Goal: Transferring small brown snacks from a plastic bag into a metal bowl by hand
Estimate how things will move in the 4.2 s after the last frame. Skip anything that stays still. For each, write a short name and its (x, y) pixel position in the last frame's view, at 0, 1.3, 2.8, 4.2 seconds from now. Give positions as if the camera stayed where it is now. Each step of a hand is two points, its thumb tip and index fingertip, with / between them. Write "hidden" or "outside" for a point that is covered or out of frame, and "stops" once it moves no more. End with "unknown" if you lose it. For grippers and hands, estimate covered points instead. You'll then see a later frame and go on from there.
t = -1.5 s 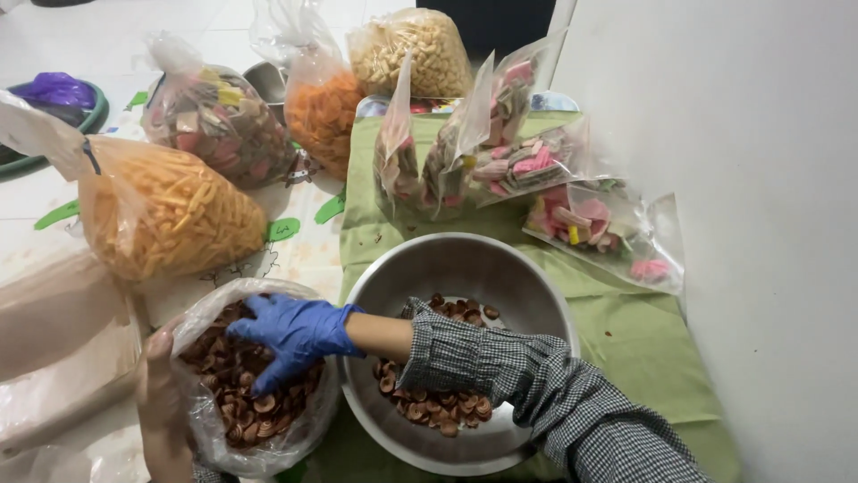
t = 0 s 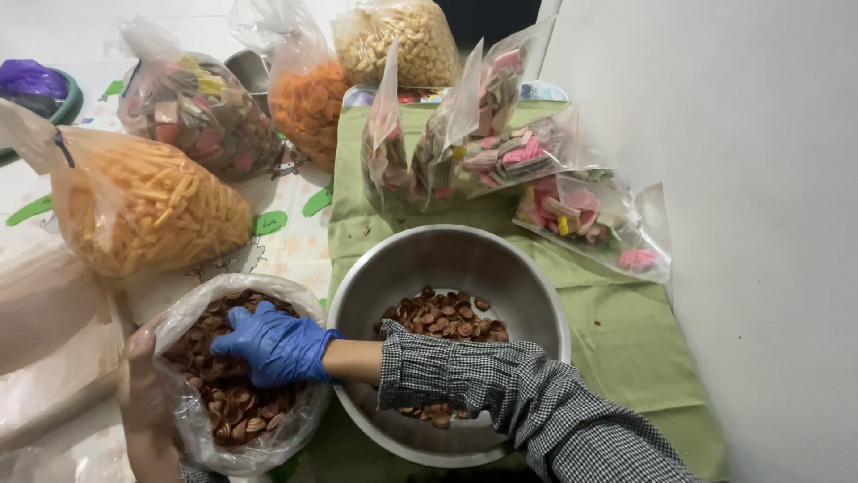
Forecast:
handful of brown snacks: hidden (275, 341) (383, 315) (383, 317)
right hand: (248, 373)/(214, 351) (270, 353)/(254, 346) (392, 323)/(370, 317) (388, 323)/(377, 325)

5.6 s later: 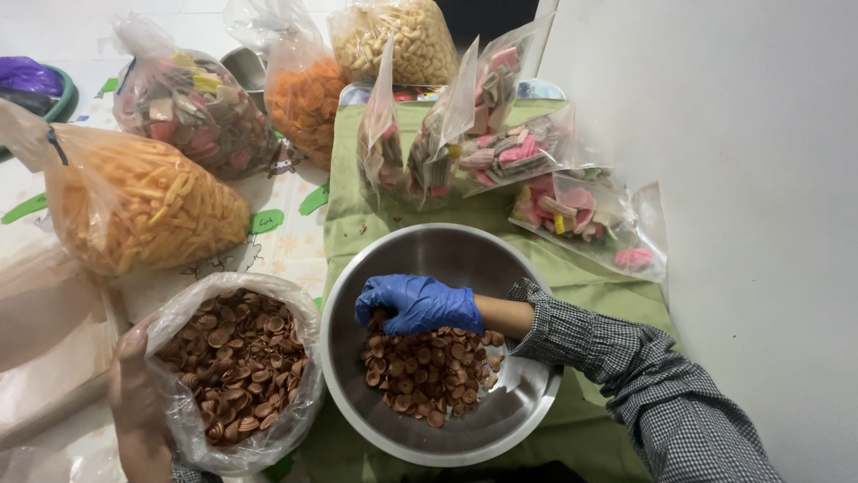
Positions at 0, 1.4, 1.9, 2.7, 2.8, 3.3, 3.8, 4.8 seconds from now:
right hand: (385, 327)/(362, 324) (244, 380)/(217, 330) (240, 403)/(190, 347) (234, 403)/(194, 341) (221, 399)/(193, 341) (221, 370)/(188, 342) (224, 350)/(199, 317) (234, 395)/(209, 332)

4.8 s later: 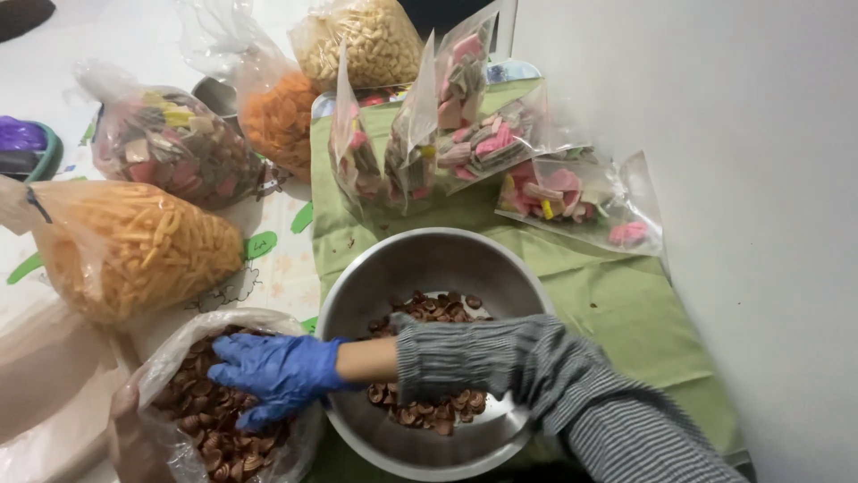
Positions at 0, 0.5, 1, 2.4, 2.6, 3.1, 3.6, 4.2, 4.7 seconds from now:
left hand: (132, 386)/(151, 363) (132, 385)/(156, 358) (129, 390)/(177, 362) (128, 383)/(148, 362) stops
right hand: (238, 427)/(207, 367) (219, 450)/(173, 367) (224, 450)/(186, 386) (234, 456)/(190, 391) (229, 442)/(201, 386) (253, 430)/(210, 393) (250, 425)/(205, 389) (251, 428)/(204, 396) (237, 418)/(208, 402)

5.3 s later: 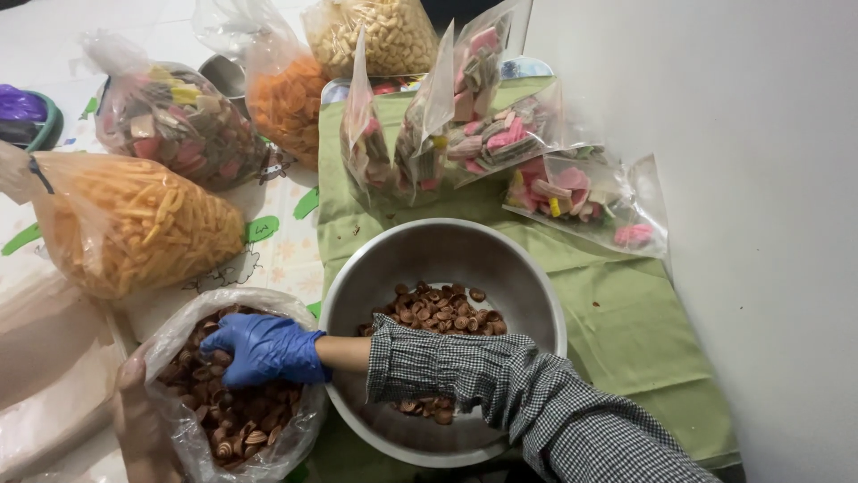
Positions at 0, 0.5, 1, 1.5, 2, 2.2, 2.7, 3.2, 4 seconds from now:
handful of brown snacks: (220, 357) (198, 351) (300, 314) (364, 322) (368, 327) (371, 328) (380, 336) hidden hidden
right hand: (222, 377)/(232, 364) (207, 373)/(171, 352) (309, 336)/(272, 317) (373, 340)/(344, 327) (382, 345)/(353, 330) (380, 347)/(361, 335) (393, 339)/(365, 335) (291, 365)/(287, 358) (290, 394)/(284, 371)

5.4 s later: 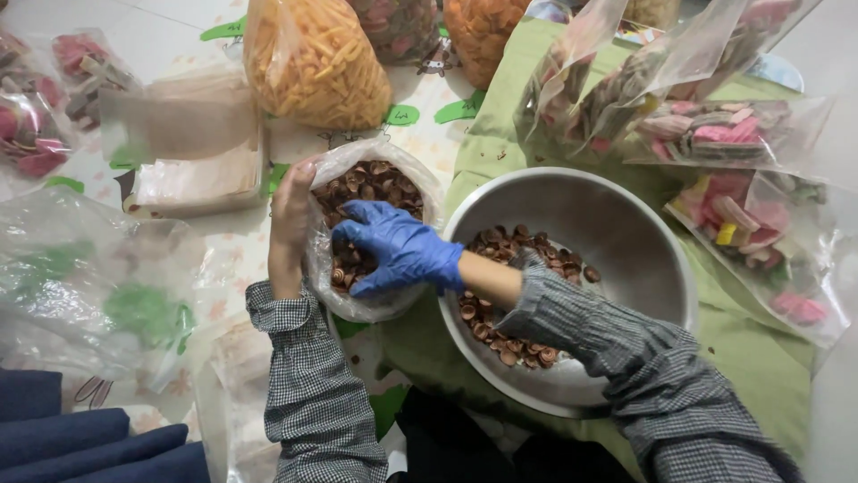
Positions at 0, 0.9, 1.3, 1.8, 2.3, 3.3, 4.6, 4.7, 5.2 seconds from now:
handful of brown snacks: hidden hidden hidden (369, 207) (466, 222) (518, 267) hidden hidden hidden
left hand: (307, 158)/(318, 150) (311, 158)/(319, 152) (315, 164)/(326, 156) (310, 166)/(325, 160) (312, 169)/(327, 166) (309, 168)/(325, 165) (319, 174)/(320, 164) stops
right hand: (346, 296)/(331, 236) (364, 281)/(345, 215) (366, 261)/(347, 219) (360, 225)/(348, 195) (465, 247)/(446, 232) (513, 287)/(496, 259) (352, 269)/(342, 207) stops

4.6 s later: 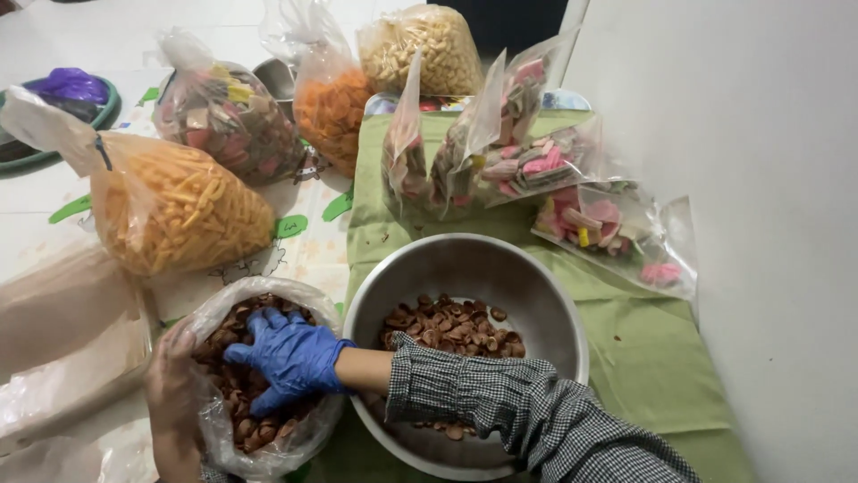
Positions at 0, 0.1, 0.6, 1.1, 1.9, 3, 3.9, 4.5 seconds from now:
handful of brown snacks: hidden hidden hidden hidden (256, 332) (419, 305) hidden hidden
right hand: (254, 414)/(227, 352) (256, 408)/(235, 358) (253, 409)/(230, 358) (252, 401)/(234, 361) (238, 359)/(235, 339) (424, 324)/(405, 317) (399, 359)/(397, 343) (273, 350)/(272, 337)

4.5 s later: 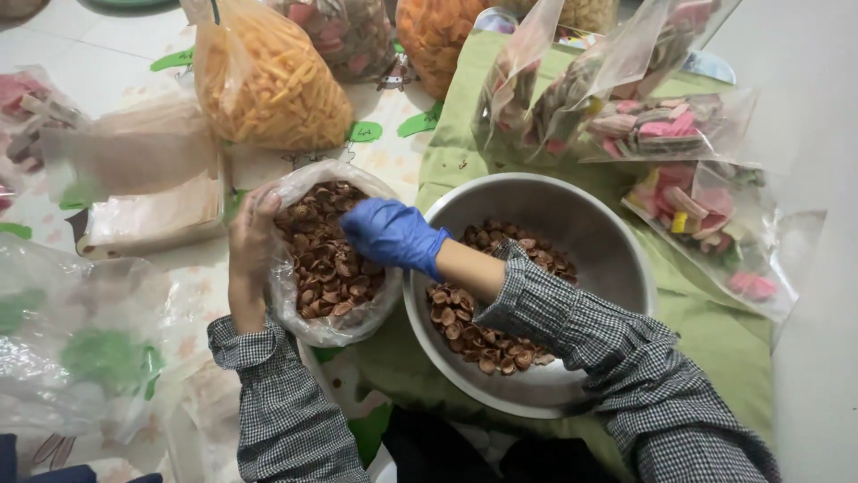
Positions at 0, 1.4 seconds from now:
right hand: (344, 242)/(344, 230) (341, 275)/(309, 242)

